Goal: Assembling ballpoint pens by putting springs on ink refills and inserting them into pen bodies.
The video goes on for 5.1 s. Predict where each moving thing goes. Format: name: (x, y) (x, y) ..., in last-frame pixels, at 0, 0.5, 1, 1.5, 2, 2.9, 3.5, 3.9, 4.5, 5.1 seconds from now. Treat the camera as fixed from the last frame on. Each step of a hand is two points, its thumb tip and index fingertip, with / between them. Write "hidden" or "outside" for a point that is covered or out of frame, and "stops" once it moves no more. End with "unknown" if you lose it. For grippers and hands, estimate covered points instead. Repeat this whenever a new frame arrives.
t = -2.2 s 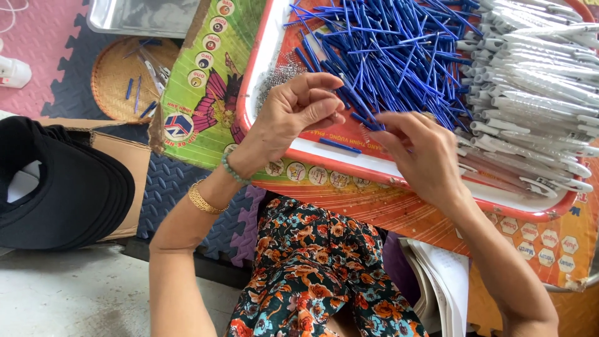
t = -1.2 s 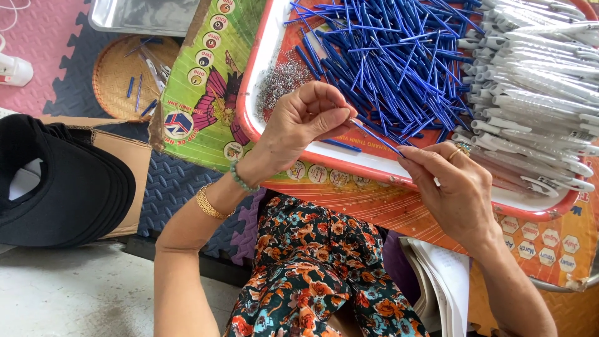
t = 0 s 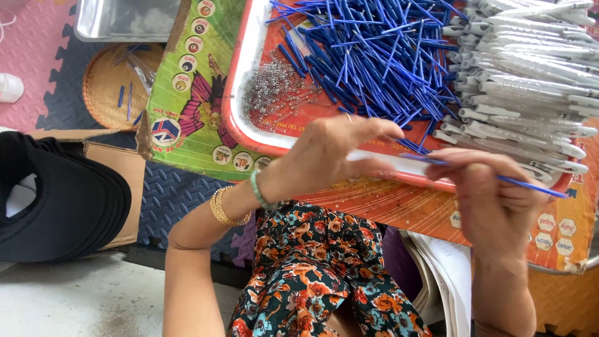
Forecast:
thin blue ink refill: (487, 174) (550, 187) (576, 196) (574, 173) (566, 177) (570, 210) hidden hidden hidden hidden
white and clear pen body: hidden (486, 164) (500, 165) (483, 162) (475, 153) (465, 174) (392, 166) (334, 155) (380, 159) (405, 183)
dark blue pen plunger: (330, 140) (330, 140) (330, 140) (330, 140) (330, 140) (330, 140) hidden hidden (456, 145) (454, 157)
small metal spring: (410, 156) (488, 162) (514, 167) (510, 136) (502, 142) hidden hidden hidden hidden hidden
left hand: (393, 167)/(396, 135) (385, 126)/(390, 125) (450, 135)/(448, 143) (449, 170)/(458, 154) (447, 143)/(453, 139) (465, 186)/(479, 166) (397, 190)/(419, 147) (330, 167)/(355, 128) (379, 169)/(402, 145) (398, 193)/(420, 165)
right hand: (476, 167)/(448, 163) (567, 190)/(543, 179) (596, 200)/(567, 187) (583, 165)/(547, 158) (573, 169)/(542, 161) (591, 214)/(563, 195) (472, 202)/(467, 125) (350, 147)/(340, 143) (444, 154)/(469, 128) (439, 163)/(457, 149)

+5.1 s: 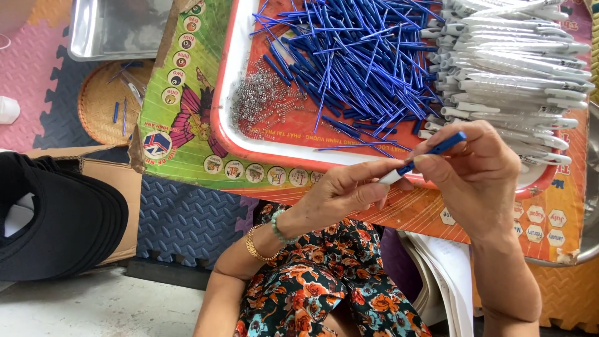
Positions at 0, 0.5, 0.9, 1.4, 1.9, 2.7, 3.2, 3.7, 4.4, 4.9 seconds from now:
white and clear pen body: (386, 180) (383, 183) (384, 185) (382, 184) (388, 183) (381, 179) (402, 185) hidden hidden hidden
dark blue pen plunger: (432, 153) (422, 161) (418, 169) (407, 168) (411, 168) (401, 158) (429, 166) hidden hidden hidden
left hand: (381, 190)/(402, 162) (378, 191)/(404, 163) (380, 194)/(401, 166) (375, 191)/(398, 170) (383, 183)/(409, 169) (372, 182)/(399, 172) (392, 195)/(412, 179) (310, 145)/(312, 121) (290, 137)/(291, 119) (322, 123)/(319, 129)
right hand: (417, 158)/(434, 144) (432, 152)/(424, 140) (414, 169)/(415, 161) (407, 169)/(419, 164) (426, 168)/(411, 159) (421, 182)/(412, 153) (426, 174)/(410, 164) unknown

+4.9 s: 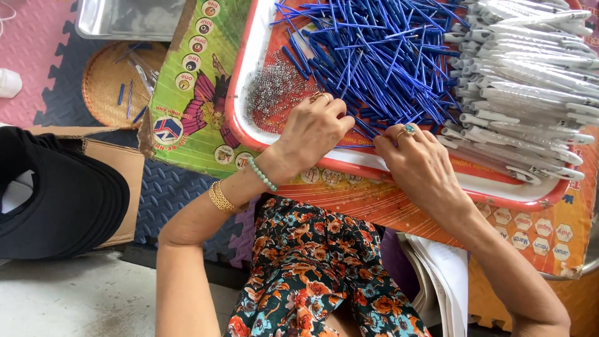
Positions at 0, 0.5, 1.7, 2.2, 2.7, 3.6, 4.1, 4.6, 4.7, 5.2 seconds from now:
thin blue ink refill: (365, 146) (388, 142) (391, 171) (403, 157) (379, 137) (354, 135) (372, 188) hidden hidden hidden
white and clear pen body: hidden hidden hidden (499, 162) (555, 187) (403, 185) (378, 193) (337, 165) (337, 159) (370, 160)
left hand: (339, 121)/(336, 127) (344, 135)/(355, 128) (374, 170)/(376, 161) (384, 188)/(387, 174) (387, 179)/(388, 166) (393, 178)/(394, 165) (391, 210)/(402, 172) (339, 152)/(357, 123) (335, 149)/(354, 119) (373, 171)/(387, 147)
right hand: (392, 147)/(383, 142) (436, 153)/(420, 146) (423, 173)/(408, 168) (504, 172)/(508, 162) (581, 192)/(575, 190) (430, 195)/(427, 192) (394, 204)/(374, 200) (368, 128)/(366, 123) (370, 125)/(368, 119) (432, 169)/(416, 149)

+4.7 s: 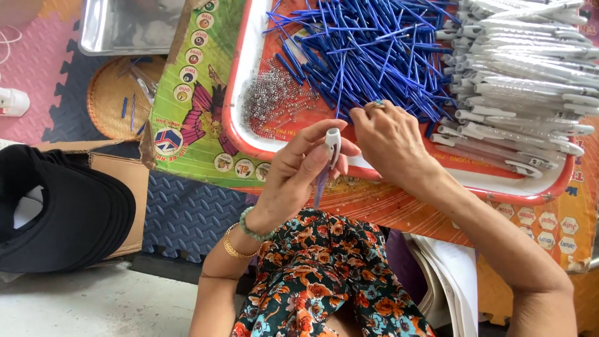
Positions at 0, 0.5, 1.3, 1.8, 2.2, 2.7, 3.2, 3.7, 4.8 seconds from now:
white and clear pen body: (328, 161) (361, 161) (376, 171) (380, 175) (384, 181) (383, 183) (382, 179) (382, 176) (423, 192)
dark blue pen plunger: hidden (403, 159) (432, 156) (431, 153) (432, 160) (425, 164) (421, 155) (423, 146) (453, 182)
left hand: (324, 152)/(342, 121) (364, 172)/(377, 147) (378, 182)/(399, 152) (373, 184)/(399, 160) (379, 183)/(408, 169) (377, 184)/(405, 184) (377, 180)/(403, 161) (374, 180)/(400, 162) (407, 203)/(430, 191)
right hand: (363, 125)/(361, 120) (422, 167)/(405, 148) (421, 163)/(428, 153) (431, 149)/(420, 146) (428, 156)/(412, 157) (420, 159)/(405, 159) (405, 155)/(404, 144) (404, 152)/(426, 133) (437, 196)/(412, 177)

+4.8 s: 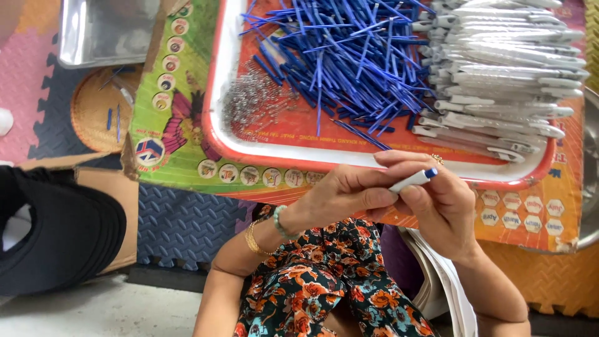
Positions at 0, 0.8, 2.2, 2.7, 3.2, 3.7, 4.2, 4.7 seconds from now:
dark blue pen plunger: (431, 173) (428, 161) hidden hidden hidden hidden hidden hidden
thin blue ink refill: hidden hidden hidden hidden (327, 118) (240, 118) (298, 130) (319, 142)
left hand: (388, 198)/(411, 184) (387, 181)/(411, 188) (324, 150)/(335, 145) (345, 138)/(358, 139) (302, 142)/(309, 132) (257, 128)/(254, 113) (309, 140)/(308, 123) (333, 155)/(334, 143)
right hand: (414, 189)/(391, 171) (457, 179)/(449, 147) (553, 125)/(553, 119) (361, 121)/(355, 104) (324, 102)/(324, 97) (316, 125)/(315, 120) (345, 167)/(345, 162) (351, 172)/(364, 156)

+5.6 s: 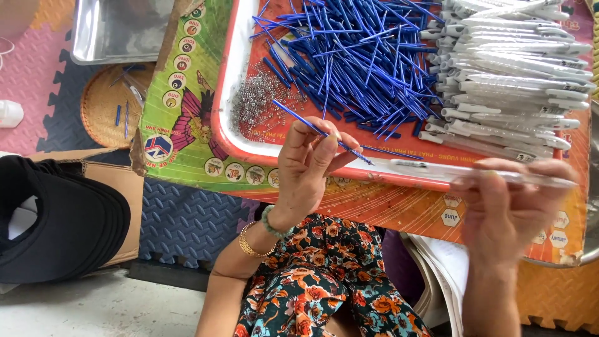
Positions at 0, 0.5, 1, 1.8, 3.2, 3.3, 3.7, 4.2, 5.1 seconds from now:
thin blue ink refill: (323, 133) (308, 134) (351, 170) hidden hidden hidden hidden hidden hidden
white and clear pen body: (482, 174) (399, 170) (335, 156) (338, 142) (387, 209) stops
dark blue pen plunger: hidden hidden hidden (378, 126) (441, 197) (442, 197) (436, 198) (430, 195) (422, 191)
left hand: (332, 142)/(331, 134) (335, 147)/(332, 139) (329, 153)/(318, 111) (344, 158)/(350, 124) (383, 224)/(406, 191) (381, 221)/(405, 195) (378, 223)/(401, 197) (379, 223)/(403, 194) (382, 218)/(405, 195)
right hand: (495, 173)/(534, 166) (432, 178)/(438, 175) (379, 195)/(384, 162) (372, 135)/(372, 121) (449, 200)/(451, 181) (450, 199)/(449, 183) (441, 203)/(434, 188) (431, 199)/(435, 179) (432, 198)/(443, 183)

